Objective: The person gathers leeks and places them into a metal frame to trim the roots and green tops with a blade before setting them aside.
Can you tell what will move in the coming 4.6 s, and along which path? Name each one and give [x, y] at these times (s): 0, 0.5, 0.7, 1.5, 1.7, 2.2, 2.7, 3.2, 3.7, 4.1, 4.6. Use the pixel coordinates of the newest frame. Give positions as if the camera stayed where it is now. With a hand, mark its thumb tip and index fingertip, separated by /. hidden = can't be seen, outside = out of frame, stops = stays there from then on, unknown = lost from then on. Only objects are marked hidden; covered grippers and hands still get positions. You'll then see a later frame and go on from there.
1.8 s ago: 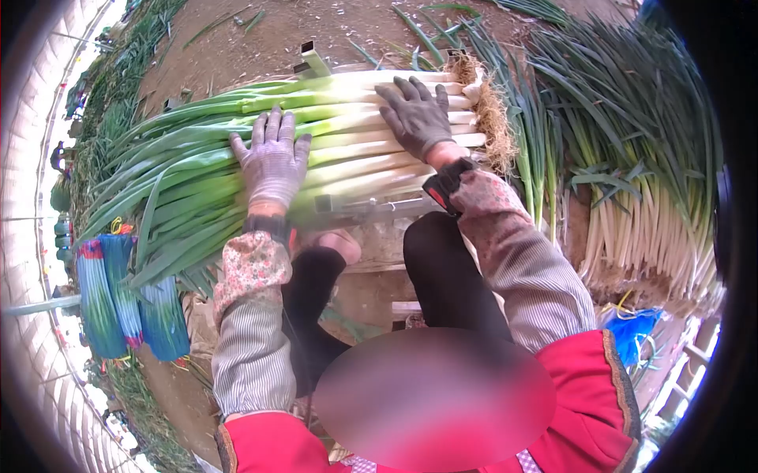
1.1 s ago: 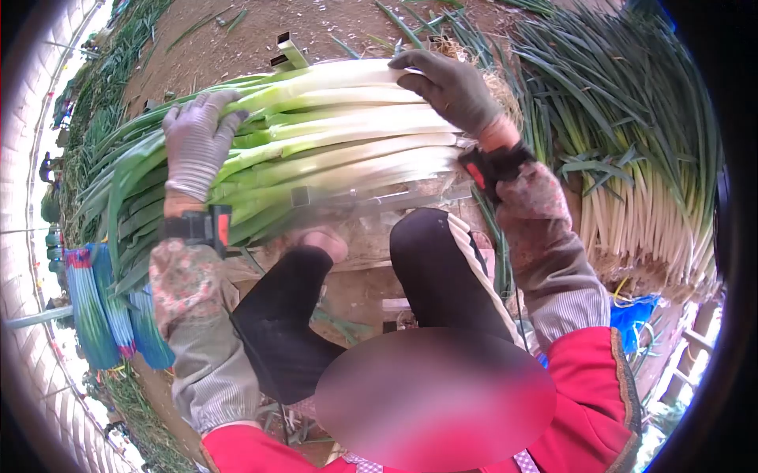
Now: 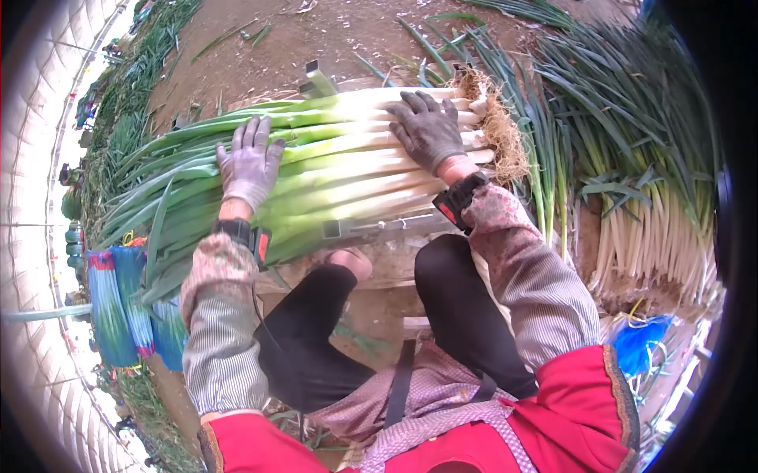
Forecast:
left hand: [279, 143]/[265, 117] [298, 157]/[280, 126] [294, 157]/[280, 131] [298, 173]/[284, 141] [301, 175]/[292, 143] [280, 151]/[281, 140] [296, 139]/[285, 112] [306, 135]/[289, 110] [314, 141]/[295, 114] [310, 143]/[295, 116] [287, 138]/[280, 121]
right hand: [394, 126]/[392, 109] [396, 124]/[395, 110] [440, 136]/[440, 118] [452, 145]/[445, 127] [454, 152]/[446, 130] [456, 139]/[449, 126] [441, 119]/[448, 113] [410, 114]/[413, 91] [411, 115]/[413, 92] [413, 109]/[419, 91] [561, 243]/[561, 240]

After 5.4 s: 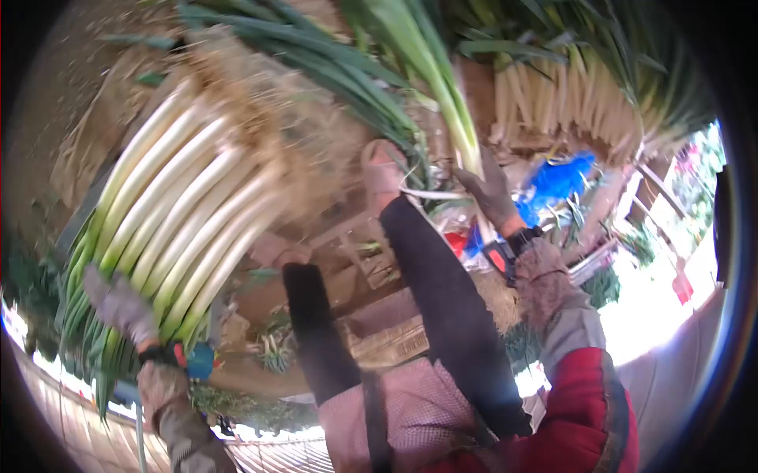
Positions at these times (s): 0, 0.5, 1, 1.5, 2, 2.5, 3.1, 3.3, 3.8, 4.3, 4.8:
pair of thick leeks: [449, 101] hidden [94, 275] [100, 246] [103, 228] [126, 196] [102, 228] [105, 227] [108, 207] [109, 215] [112, 212]
left hand: [113, 272]/[91, 261] [122, 267]/[94, 261] [120, 270]/[96, 260] [124, 265]/[97, 259] [100, 265]/[69, 248] [107, 260]/[78, 247] [102, 264]/[74, 244] [104, 261]/[75, 245] stops
right hand: [461, 171]/[468, 149] [433, 408]/[459, 332] [117, 265]/[86, 255] [124, 227]/[94, 211] [129, 207]/[101, 191] [354, 30]/outside [133, 159]/[122, 139] [127, 156]/[130, 132] [125, 180]/[112, 150] [148, 164]/[120, 152] [193, 124]/[174, 111]

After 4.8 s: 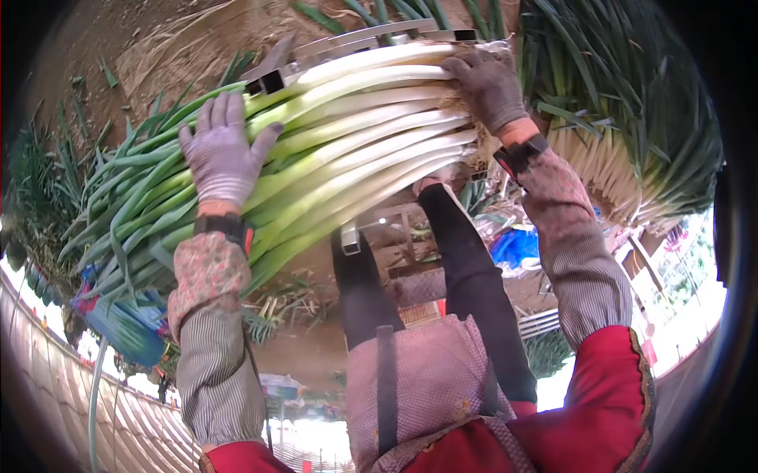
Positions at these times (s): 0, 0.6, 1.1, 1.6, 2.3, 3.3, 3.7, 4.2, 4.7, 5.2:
pair of thick leeks: [306, 93] [293, 98] [293, 84] stops
single slender leek: [518, 125] [518, 125] [518, 125] [518, 125] [534, 140] [539, 171] [524, 196] [521, 166] [296, 130] [283, 140]
left hand: [273, 127]/[233, 93] [272, 124]/[238, 89] [252, 126]/[224, 86] [229, 128]/[193, 103] [233, 134]/[199, 112] [546, 182]/[536, 172] [535, 211]/[531, 198] [560, 201]/[554, 169] [254, 191]/[226, 163] [276, 160]/[258, 120]
right hand: [450, 81]/[446, 65] [370, 63]/[370, 47] [492, 186]/[494, 182] [518, 153]/[518, 152] [529, 191]/[528, 181] [551, 255]/[552, 246] [563, 173]/[561, 164] [534, 294]/[522, 278] [429, 112]/[426, 96] [353, 65]/[365, 58]

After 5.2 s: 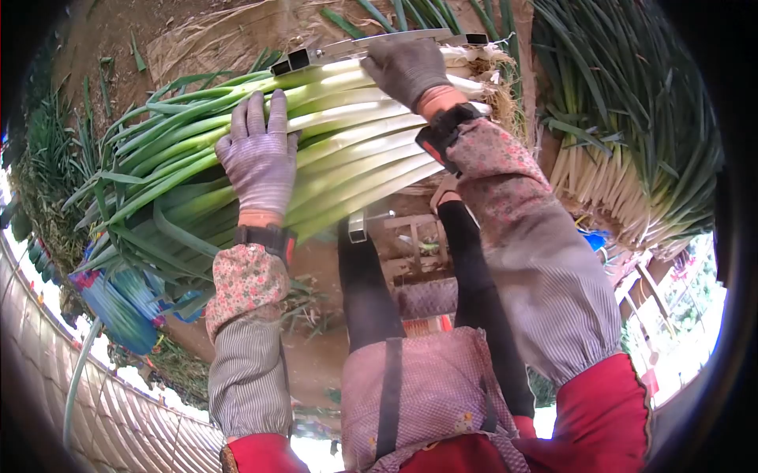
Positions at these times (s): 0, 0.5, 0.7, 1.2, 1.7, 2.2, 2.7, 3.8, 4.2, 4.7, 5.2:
single slender leek: [302, 121] [317, 119] [317, 119] [317, 119] [308, 112] [308, 116] [305, 126] [305, 126] [305, 126] hidden hidden
thin leek with dark leaves: hidden hidden hidden hidden hidden hidden hidden hidden [400, 125] [426, 171] [561, 170]
strip of white leek skin: hidden [385, 56] [403, 55] [536, 83] hidden hidden hidden hidden hidden hidden hidden
left hand: [293, 138]/[281, 96] [289, 135]/[282, 91] [290, 134]/[281, 92] [287, 134]/[281, 92] [282, 134]/[273, 119] [279, 129]/[262, 105] [273, 122]/[271, 83] [259, 112]/[268, 86] [260, 113]/[269, 89] [263, 115]/[273, 88] [269, 113]/[275, 88]
right hand: [372, 58]/[384, 54] [420, 49]/[426, 34] [399, 46]/[408, 43] [570, 93]/[572, 87] [464, 59]/[461, 49] [452, 94]/[456, 84] [442, 83]/[435, 65] [428, 78]/[433, 62] [413, 113]/[412, 106] [582, 225]/[586, 215] [578, 207]/[583, 193]

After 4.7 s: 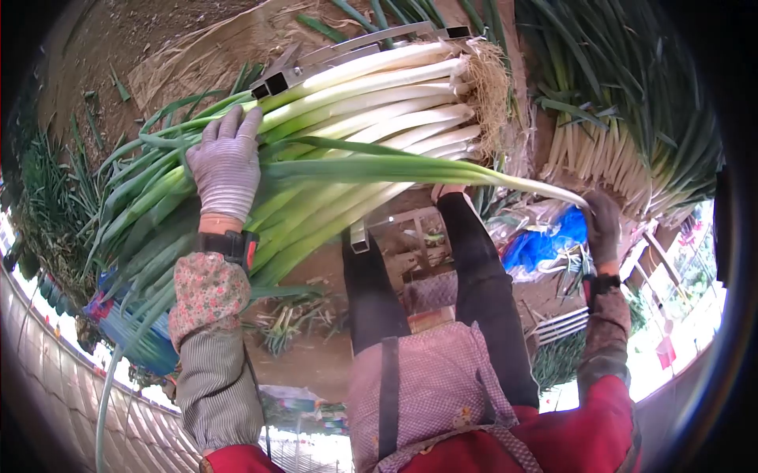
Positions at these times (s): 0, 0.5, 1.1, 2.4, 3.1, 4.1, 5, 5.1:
thin leek with dark leaves: [420, 170] [558, 159] hidden hidden hidden hidden hidden hidden
left hand: [250, 140]/[255, 112] [256, 138]/[257, 112] [258, 137]/[228, 110] [269, 183]/[278, 159] [248, 162]/[252, 135] [277, 137]/[246, 112] unknown
right hand: [583, 211]/[586, 200] [577, 195]/[581, 180] [368, 56]/[377, 46] [408, 128]/[400, 123] [419, 100]/[414, 86] [376, 93]/[373, 57] [452, 76]/[446, 70] [444, 74]/[438, 69]

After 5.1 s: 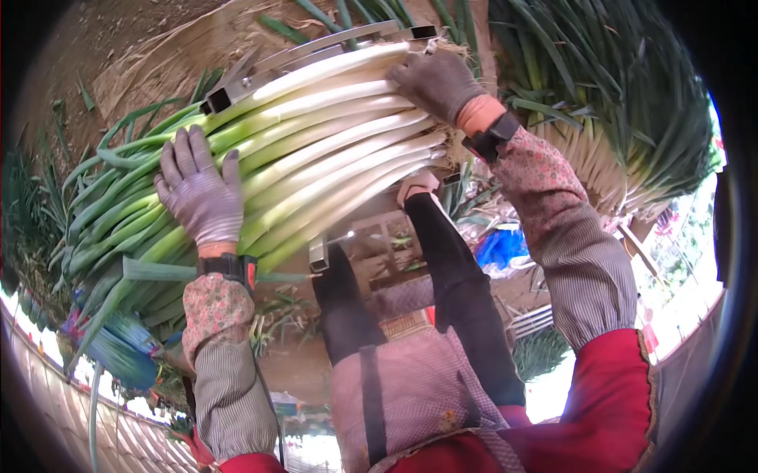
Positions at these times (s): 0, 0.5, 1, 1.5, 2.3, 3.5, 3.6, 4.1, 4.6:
right hand: [407, 78]/[401, 73] [395, 87]/[389, 74] [375, 90]/[376, 60] [359, 79]/[357, 54] [338, 137]/[332, 107] [363, 90]/[354, 56] [365, 89]/[355, 58] [323, 146]/[319, 131] [447, 202]/[447, 186]

